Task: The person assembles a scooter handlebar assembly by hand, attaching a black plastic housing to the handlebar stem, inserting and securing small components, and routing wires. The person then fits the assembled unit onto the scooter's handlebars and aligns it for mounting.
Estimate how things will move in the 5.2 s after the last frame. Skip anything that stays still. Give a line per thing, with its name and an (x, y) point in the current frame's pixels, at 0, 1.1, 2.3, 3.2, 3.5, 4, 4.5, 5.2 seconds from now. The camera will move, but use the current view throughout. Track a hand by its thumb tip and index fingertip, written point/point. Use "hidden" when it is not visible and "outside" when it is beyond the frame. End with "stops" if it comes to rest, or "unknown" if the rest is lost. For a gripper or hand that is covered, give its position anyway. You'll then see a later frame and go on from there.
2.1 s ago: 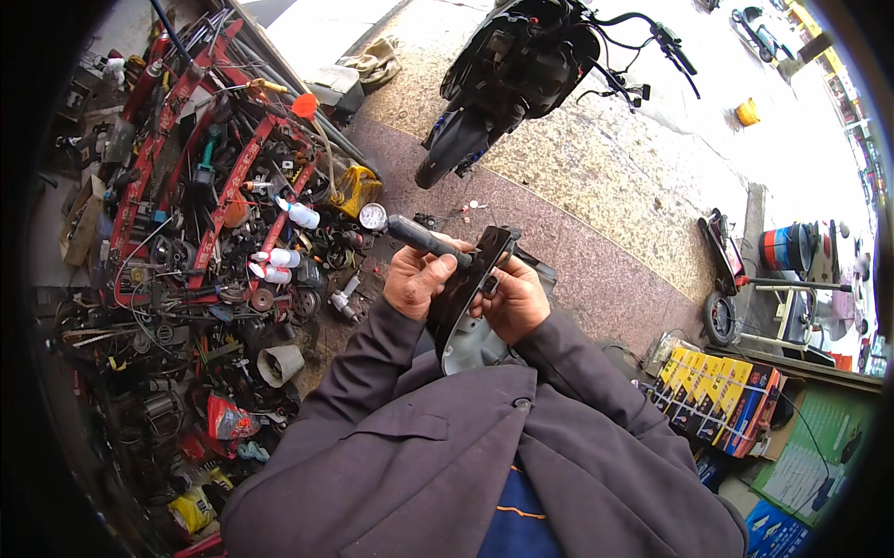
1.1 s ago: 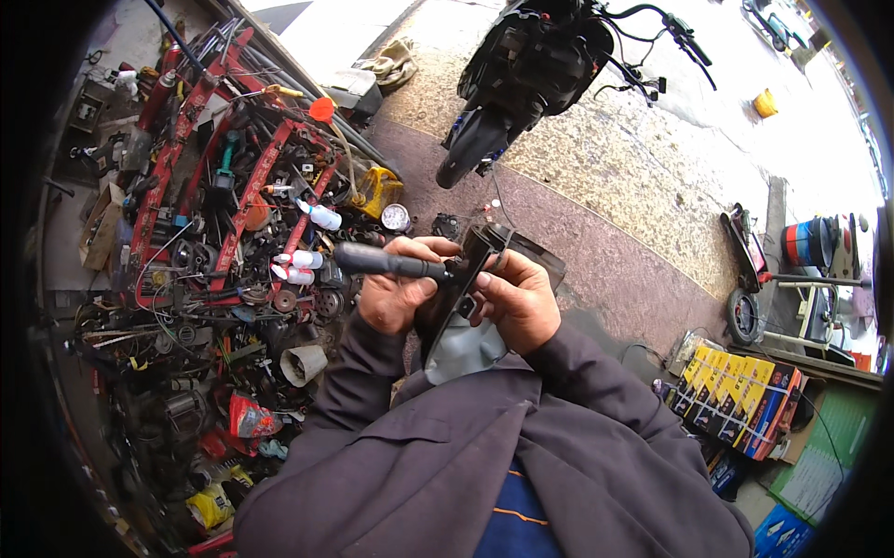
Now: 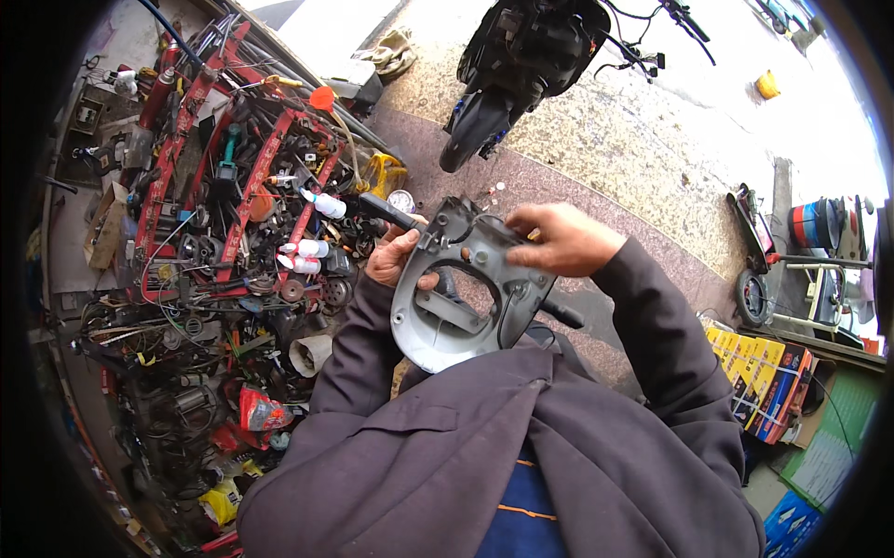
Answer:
black and gray plastic scooter housing: (468, 289) (458, 303) (447, 314) (398, 258) (381, 241) (383, 248) (383, 257) (386, 274)
black turn signal stalk: (393, 213) (398, 226) (391, 234) (355, 173) (345, 149) (363, 160) (357, 162) (364, 178)
left hand: (411, 234)/(432, 222) (427, 255)/(438, 242) (423, 266)/(426, 251) (378, 195)/(386, 193) (362, 179)/(368, 171) (375, 188)/(383, 182) (374, 195)/(386, 191) (371, 220)/(398, 209)
right hand: (511, 252)/(511, 222) (543, 300)/(527, 278) (537, 309)/(518, 290) (478, 268)/(463, 247) (464, 258)/(453, 234) (419, 154)/(428, 137) (347, 160)/(350, 136) (351, 177)/(347, 159)

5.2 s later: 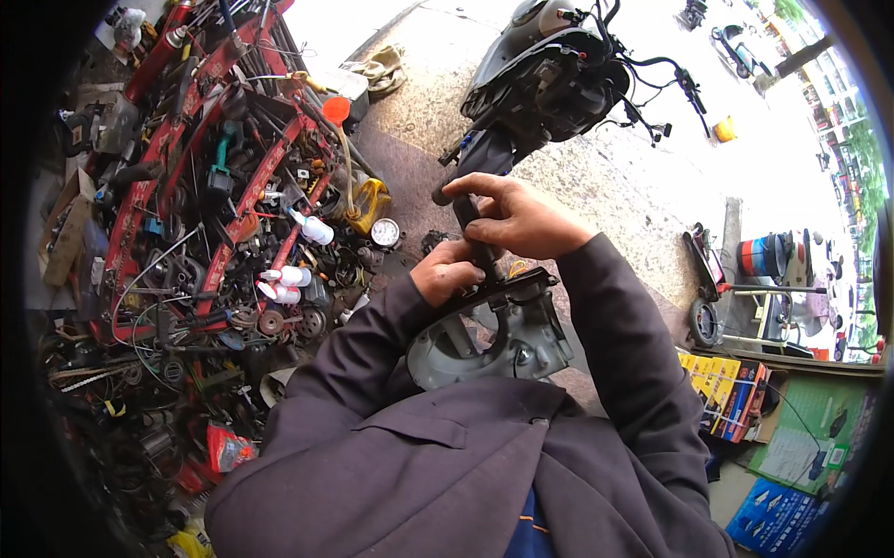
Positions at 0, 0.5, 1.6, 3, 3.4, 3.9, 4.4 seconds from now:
black and gray plastic scooter housing: (489, 333) (475, 337) (492, 318) (488, 302) (495, 289) (505, 291) (506, 297)
black turn signal stalk: (474, 232) (461, 238) (483, 225) (467, 223) (480, 221) (484, 224) (499, 237)
left hand: (473, 276)/(496, 267) (462, 282)/(486, 274) (484, 269)/(509, 250) (482, 239)/(486, 244) (500, 245)/(501, 241) (505, 251)/(506, 240) (514, 269)/(515, 259)
right hand: (476, 233)/(456, 206) (458, 239)/(445, 208) (473, 221)/(468, 197) (509, 269)/(509, 258) (523, 299)/(521, 264) (530, 310)/(530, 273) (529, 304)/(530, 270)

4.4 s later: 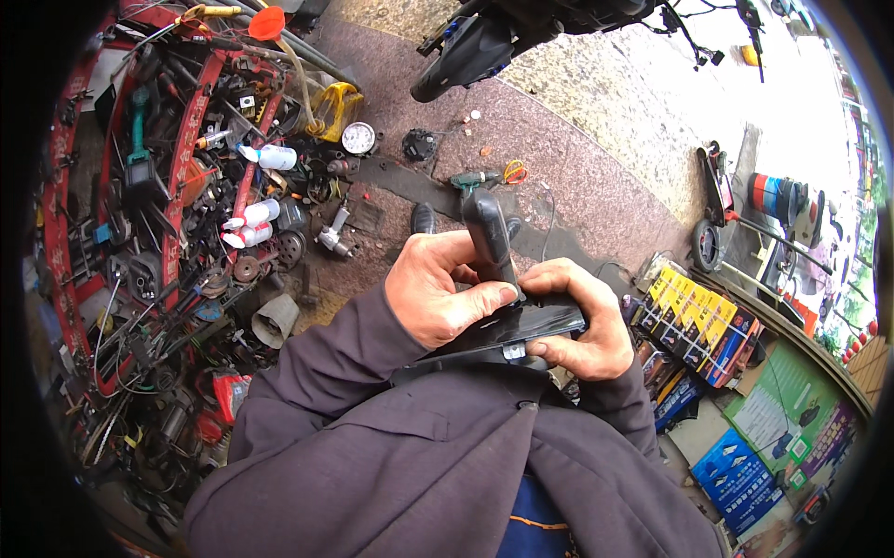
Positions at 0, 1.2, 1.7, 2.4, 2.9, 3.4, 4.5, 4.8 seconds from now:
black and gray plastic scooter housing: (496, 340) (449, 297) (425, 289) (425, 272) (418, 275) (413, 272) (561, 338) (595, 328)
black turn signal stalk: (490, 240) (429, 185) (400, 172) (397, 163) (393, 169) (375, 170) (550, 271) (601, 258)
left hand: (510, 298)/(512, 277) (455, 220)/(457, 219) (440, 208)/(438, 195) (434, 196)/(430, 192) (429, 204)/(430, 199) (417, 206)/(414, 204) (577, 290)/(567, 283) (621, 283)/(608, 275)
right hand: (525, 357)/(532, 290) (500, 285)/(513, 272) (472, 267)/(485, 264) (455, 258)/(475, 242) (450, 262)/(466, 248) (442, 258)/(457, 240) (585, 317)/(596, 301) (621, 313)/(628, 300)

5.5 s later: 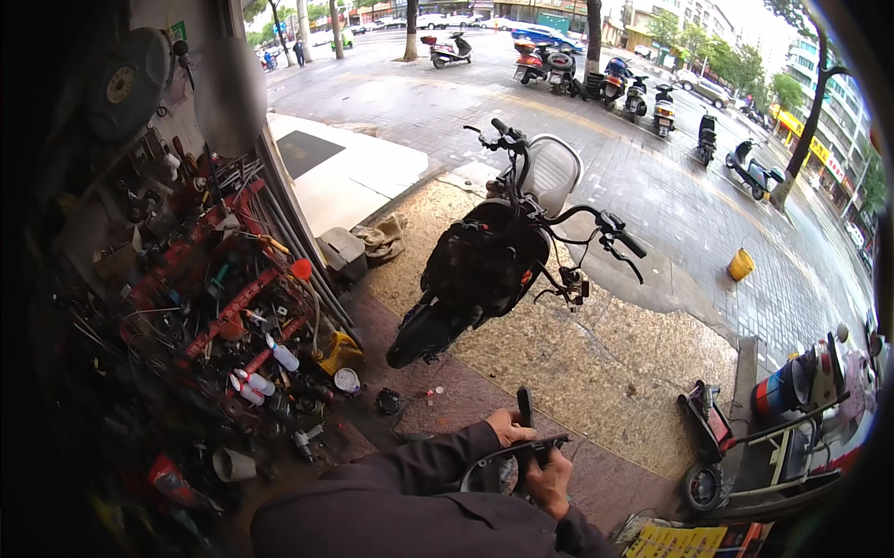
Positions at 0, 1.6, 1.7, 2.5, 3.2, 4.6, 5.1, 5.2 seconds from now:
black and gray plastic scooter housing: (506, 467) (538, 414) (540, 414) (550, 411) (548, 411) (560, 419) (574, 423) (574, 428)
black turn signal stalk: (525, 409) (536, 361) (539, 361) (561, 358) (553, 357) (571, 366) (588, 367) (587, 371)
left hand: (535, 431)/(530, 426) (552, 378)/(548, 381) (555, 378)/(551, 380) (572, 378)/(567, 383) (566, 376)/(558, 378) (582, 386)/(576, 390) (600, 389)/(591, 392) (600, 392)/(591, 395)
right hand: (527, 450)/(535, 446) (551, 393)/(557, 391) (553, 393)/(559, 391) (574, 396)/(578, 392) (573, 397)/(580, 391) (582, 403)/(584, 399) (594, 408)/(594, 404) (592, 411)/(593, 406)

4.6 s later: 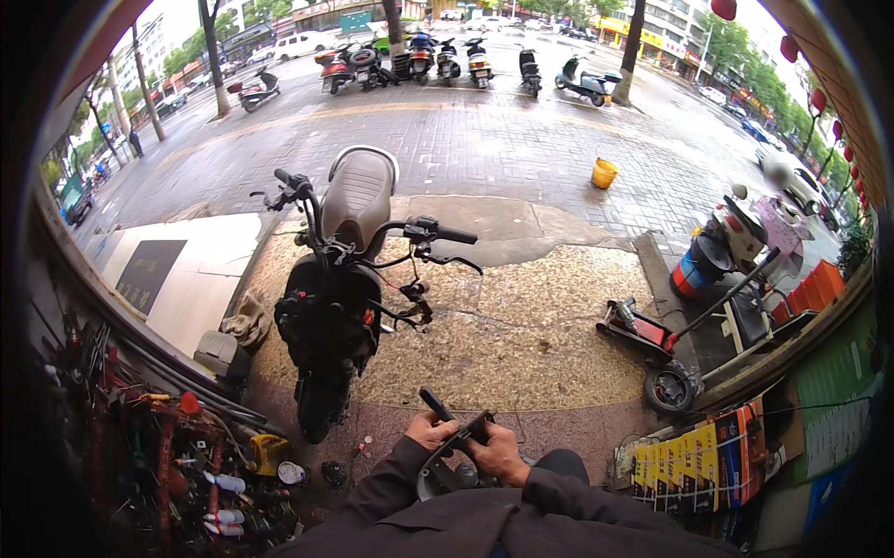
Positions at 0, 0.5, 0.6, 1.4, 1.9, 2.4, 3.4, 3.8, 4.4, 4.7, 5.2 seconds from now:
black and gray plastic scooter housing: (451, 460) (467, 458) (471, 461) outside outside outside outside outside outside outside outside
black turn signal stalk: (436, 406) (453, 400) (453, 405) (450, 543) outside outside outside hidden hidden hidden hidden
left hand: (456, 421)/(454, 423) (474, 417)/(470, 419) (476, 420)/(471, 423) (483, 534)/(483, 531) outside outside outside outside outside unknown
right hand: (464, 438)/(466, 430) (479, 435)/(480, 430) (480, 438)/(481, 431) (496, 539)/(491, 531) outside outside outside (117, 487)/(118, 483) (92, 437)/(92, 426) (79, 411)/(79, 409) unknown

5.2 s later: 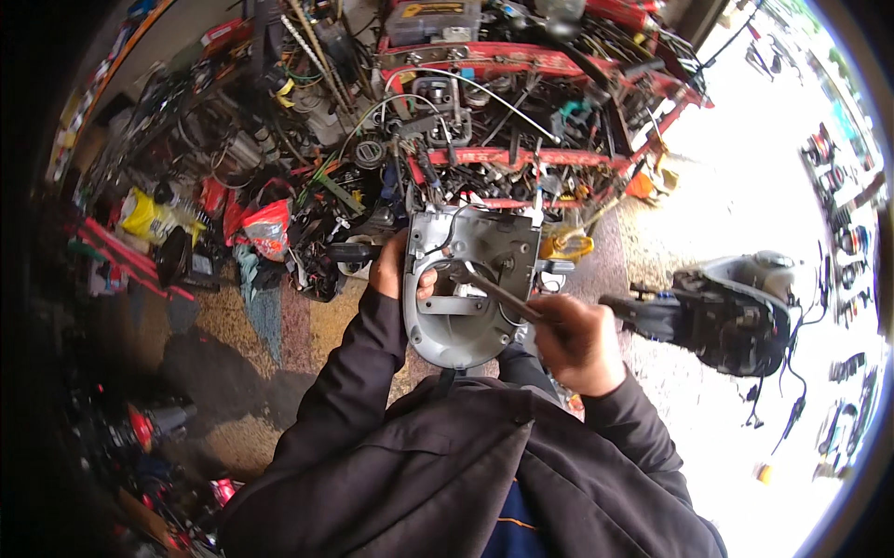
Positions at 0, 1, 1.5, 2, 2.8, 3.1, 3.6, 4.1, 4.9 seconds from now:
black and gray plastic scooter housing: (468, 283) (614, 459) (635, 464) (639, 432) (679, 459) (677, 475) (683, 486) (681, 480) (688, 476)
black turn signal stalk: (353, 252) (544, 434) (583, 417) (599, 361) (653, 403) (667, 409) (668, 440) (658, 429) (655, 428)
metal wrench: (503, 294) (632, 497) (639, 506) (638, 473) (689, 505) (680, 509) (665, 505) (672, 488) (669, 495)
left hand: (398, 230)/(434, 238) (599, 427)/(612, 419) (630, 417)/(638, 421) (637, 376)/(640, 384) (690, 417)/(691, 415) (698, 421)/(690, 438) (701, 445)/(696, 452) (693, 438)/(695, 441) (691, 442)/(696, 436)
right hand: (550, 323)/(540, 305) (645, 514)/(642, 503) (624, 532)/(638, 525) (603, 507)/(628, 500) (666, 531)/(677, 520) (649, 536)/(668, 528) (638, 523)/(666, 512) (630, 513)/(671, 497) (642, 520)/(676, 494)

